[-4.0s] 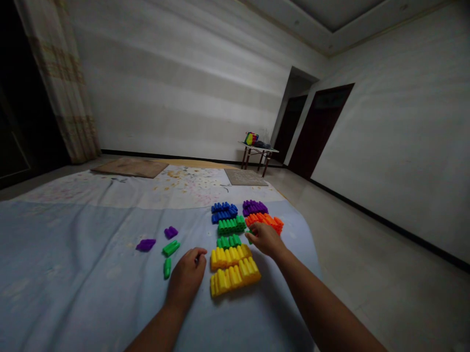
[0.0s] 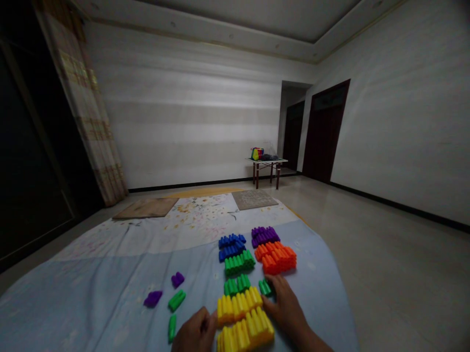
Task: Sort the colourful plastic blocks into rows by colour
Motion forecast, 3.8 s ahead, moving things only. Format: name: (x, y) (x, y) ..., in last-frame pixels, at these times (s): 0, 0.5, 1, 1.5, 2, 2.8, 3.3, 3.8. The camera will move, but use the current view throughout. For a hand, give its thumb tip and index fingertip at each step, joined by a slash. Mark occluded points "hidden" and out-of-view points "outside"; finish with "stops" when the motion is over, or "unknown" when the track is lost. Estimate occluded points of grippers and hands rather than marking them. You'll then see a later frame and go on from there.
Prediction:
green plastic block: (264, 287) (266, 290) (266, 287) (265, 285) (266, 287) (265, 281) (245, 258) (239, 259)
left hand: (214, 312)/(207, 333) (135, 314)/(136, 310) (139, 316)/(138, 311) (140, 316)/(139, 312) (140, 315)/(140, 313) stops
right hand: (267, 296)/(264, 279) (266, 298)/(266, 281) (267, 295)/(266, 278) (267, 294)/(266, 278) (273, 296)/(265, 279) (271, 290)/(259, 275) (248, 266)/(239, 253) (244, 264)/(235, 254)

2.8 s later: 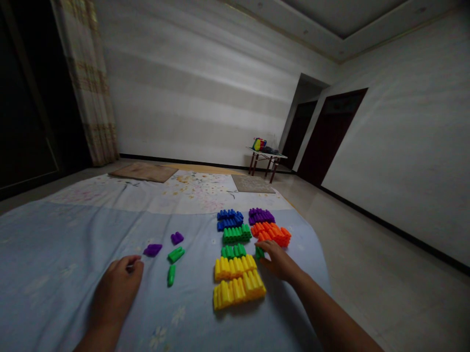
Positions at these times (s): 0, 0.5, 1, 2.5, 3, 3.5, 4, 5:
green plastic block: (259, 251) (244, 229) (237, 230) hidden hidden hidden hidden hidden
narrow green plastic block: (171, 275) (171, 275) (171, 275) (169, 279) (174, 281) (201, 257) (231, 250) hidden
right hand: (264, 259)/(254, 246) (246, 236)/(239, 224) (241, 235)/(233, 226) (177, 279)/(174, 275) (176, 293)/(164, 275) (206, 265)/(193, 250) (239, 255)/(228, 244) (174, 265)/(173, 254)

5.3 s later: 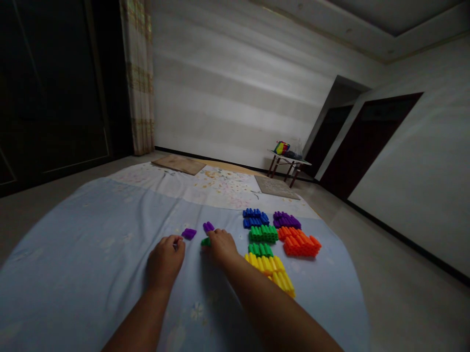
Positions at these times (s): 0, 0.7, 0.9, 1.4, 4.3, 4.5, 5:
green plastic block: (206, 242) (207, 249) (206, 254) (214, 250) hidden hidden hidden
right hand: (204, 248)/(207, 236) (206, 254)/(207, 242) (207, 262)/(206, 250) (217, 261)/(211, 244) unknown

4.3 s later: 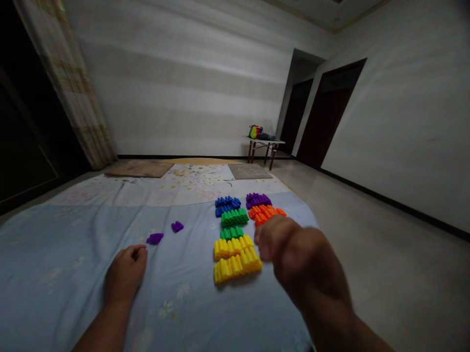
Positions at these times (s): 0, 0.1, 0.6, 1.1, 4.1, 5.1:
left hand: (145, 248)/(146, 250) (144, 249)/(145, 250) (146, 249)/(146, 248) (155, 241)/(143, 240) (254, 181)/(251, 180) (176, 231)/(171, 223)

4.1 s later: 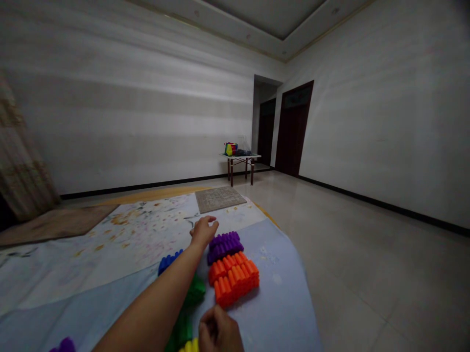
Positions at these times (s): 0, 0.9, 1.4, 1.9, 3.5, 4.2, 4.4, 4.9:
small purple plastic block: (65, 346) outside (65, 350) outside (228, 237) hidden hidden hidden
left hand: (216, 223)/(215, 220) outside/(58, 348) outside/(66, 341) outside (231, 233)/(229, 230) (95, 336)/(104, 329) outside outside
right hand: (205, 329)/(201, 330) (201, 338)/(200, 347) (203, 337)/(201, 345) (205, 334)/(200, 341) (204, 332)/(199, 331) (205, 333)/(200, 339) (205, 334)/(202, 339) (212, 332)/(211, 332)

